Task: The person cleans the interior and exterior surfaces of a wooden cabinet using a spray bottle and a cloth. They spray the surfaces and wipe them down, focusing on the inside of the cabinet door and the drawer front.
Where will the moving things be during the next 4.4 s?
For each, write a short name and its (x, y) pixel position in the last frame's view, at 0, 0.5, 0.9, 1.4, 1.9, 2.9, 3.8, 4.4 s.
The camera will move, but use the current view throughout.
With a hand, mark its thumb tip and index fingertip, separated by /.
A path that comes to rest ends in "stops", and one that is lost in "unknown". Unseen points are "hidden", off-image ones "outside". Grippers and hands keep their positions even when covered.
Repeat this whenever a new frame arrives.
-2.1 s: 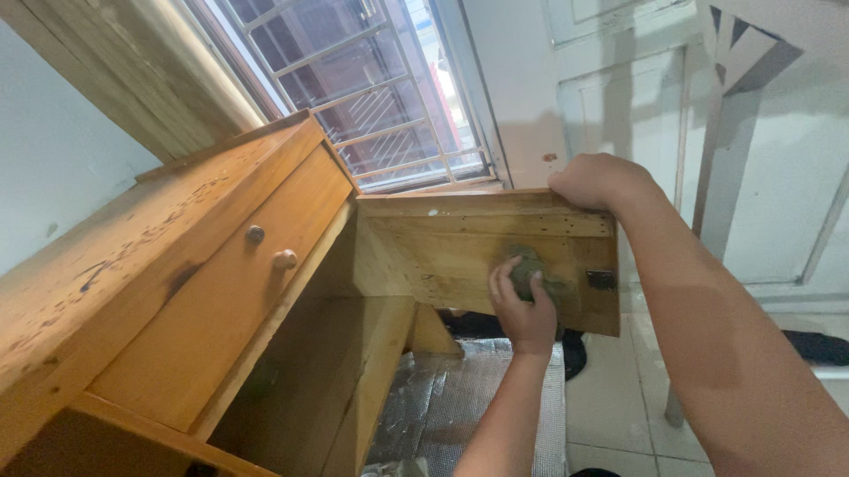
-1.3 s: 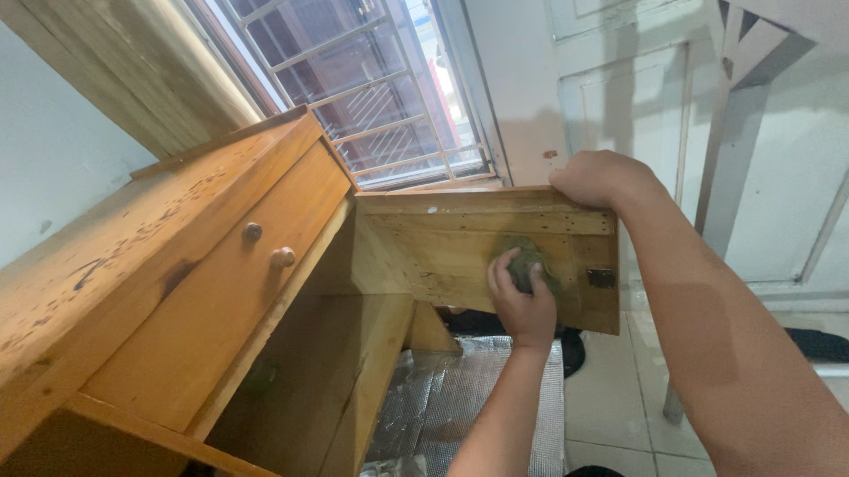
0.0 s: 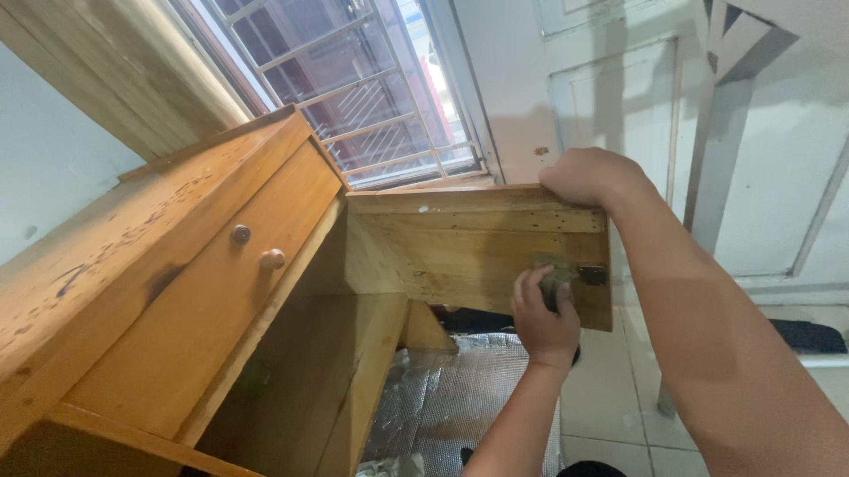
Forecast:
olive green cloth: (553, 280) (550, 286) (549, 285) (565, 284) (558, 282) (552, 298) (542, 295) (556, 312)
left hand: (565, 287)/(546, 269) (560, 291)/(545, 274) (558, 292)/(543, 276) (575, 294)/(563, 276) (563, 289)/(549, 272) (560, 304)/(542, 287) (550, 297)/(529, 283) (566, 317)/(551, 302)

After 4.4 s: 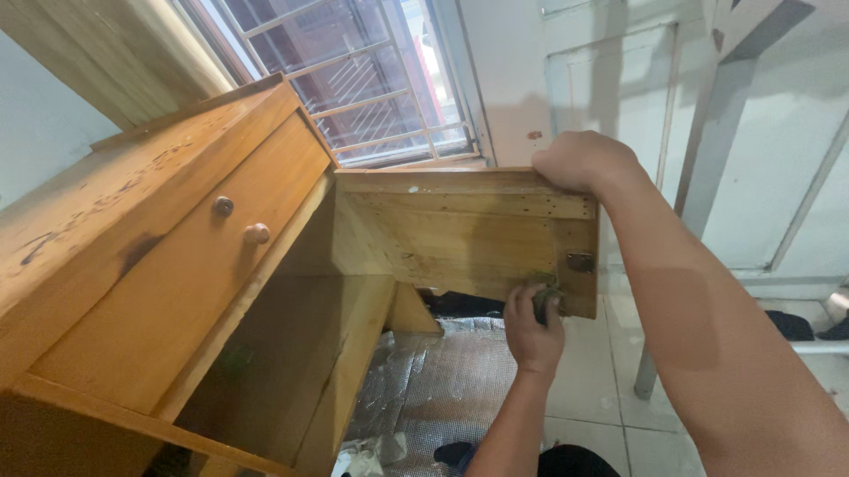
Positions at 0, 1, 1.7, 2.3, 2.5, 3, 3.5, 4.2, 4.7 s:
olive green cloth: (544, 295) (537, 296) (526, 303) (524, 302) (523, 281) (517, 293) (492, 292) (482, 256) (472, 248)
left hand: (554, 301)/(540, 286) (541, 298)/(528, 284) (531, 297)/(514, 287) (529, 302)/(513, 291) (528, 280)/(513, 269) (525, 293)/(508, 281) (497, 286)/(480, 275) (485, 254)/(469, 238) (471, 233)/(451, 223)

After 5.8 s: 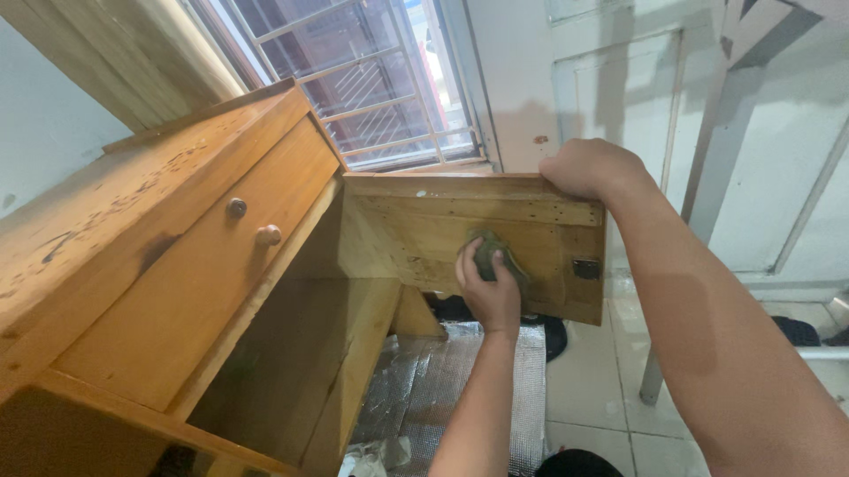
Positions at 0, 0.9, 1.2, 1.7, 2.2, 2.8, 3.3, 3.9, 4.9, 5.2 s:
olive green cloth: (494, 258) (467, 256) (476, 250) (458, 241) (473, 226) (476, 245) (454, 249) (449, 250) (459, 265) (467, 262)
left hand: (497, 254)/(482, 242) (468, 247)/(450, 237) (482, 248)/(467, 235) (462, 235)/(442, 223) (476, 222)/(458, 207) (480, 240)/(462, 227) (457, 243)/(436, 233) (449, 240)/(428, 231) (462, 259)/(445, 252) (469, 252)/(450, 243)

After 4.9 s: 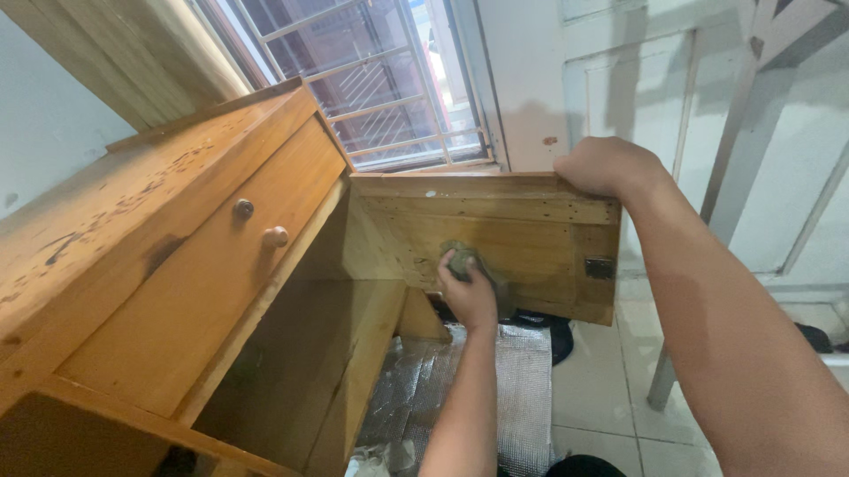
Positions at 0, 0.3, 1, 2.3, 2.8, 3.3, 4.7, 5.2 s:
olive green cloth: (468, 266) (477, 263) (482, 264) (503, 292) (488, 292) (494, 286) (471, 254) (449, 226)
left hand: (471, 260)/(454, 253) (479, 252)/(460, 244) (483, 256)/(463, 250) (499, 279)/(479, 273) (480, 278)/(465, 276) (490, 272)/(473, 268) (473, 245)/(457, 238) (450, 219)/(432, 210)

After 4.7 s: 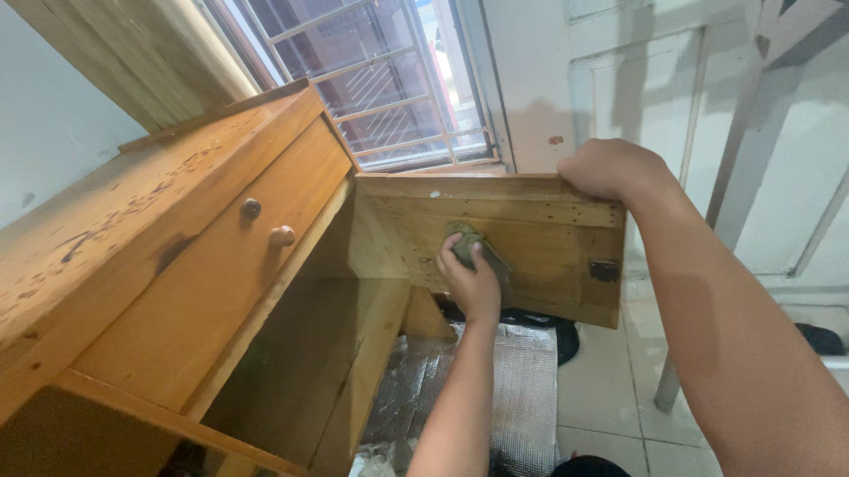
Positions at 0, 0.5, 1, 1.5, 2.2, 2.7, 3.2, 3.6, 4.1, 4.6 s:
olive green cloth: (474, 253) (452, 225) (447, 229) (423, 225) (396, 198) (380, 199) (380, 218) (382, 251) (388, 283) (366, 278)
left hand: (475, 245)/(460, 237) (452, 218)/(435, 209) (445, 221)/(427, 213) (416, 216)/(399, 205) (395, 194)/(387, 181) (375, 196)/(366, 183) (371, 209)/(355, 200) (376, 231)/(344, 228) (379, 259)/(329, 251) (373, 290)/(334, 251)
right hand: (571, 168)/(583, 175) (571, 170)/(583, 177) (569, 168)/(581, 176) (569, 169)/(580, 176) (569, 167)/(580, 177) (569, 165)/(585, 173) (570, 168)/(581, 177) (570, 174)/(580, 178) (455, 217)/(466, 214) (373, 301)/(367, 252)

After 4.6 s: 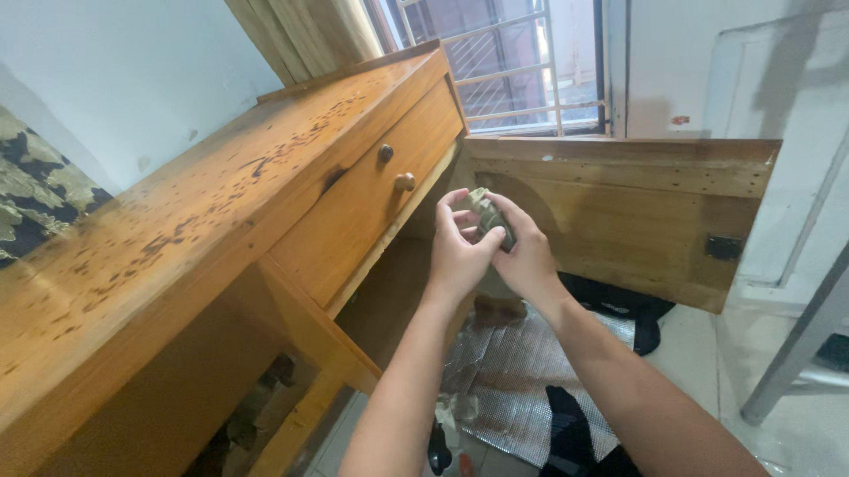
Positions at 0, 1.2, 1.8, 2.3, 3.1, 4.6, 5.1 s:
olive green cloth: (490, 219) (449, 159) (440, 170) (425, 193) (428, 188) (414, 211) (424, 197)
left hand: (500, 228)/(465, 189) (359, 145)/(327, 122) (358, 142)/(328, 118) (356, 144)/(325, 121) stops
right hand: (489, 243)/(491, 196) (448, 155)/(445, 149) (453, 187)/(443, 160) (442, 209)/(426, 179) (440, 202)/(431, 172) (432, 223)/(418, 200) (438, 206)/(427, 184)

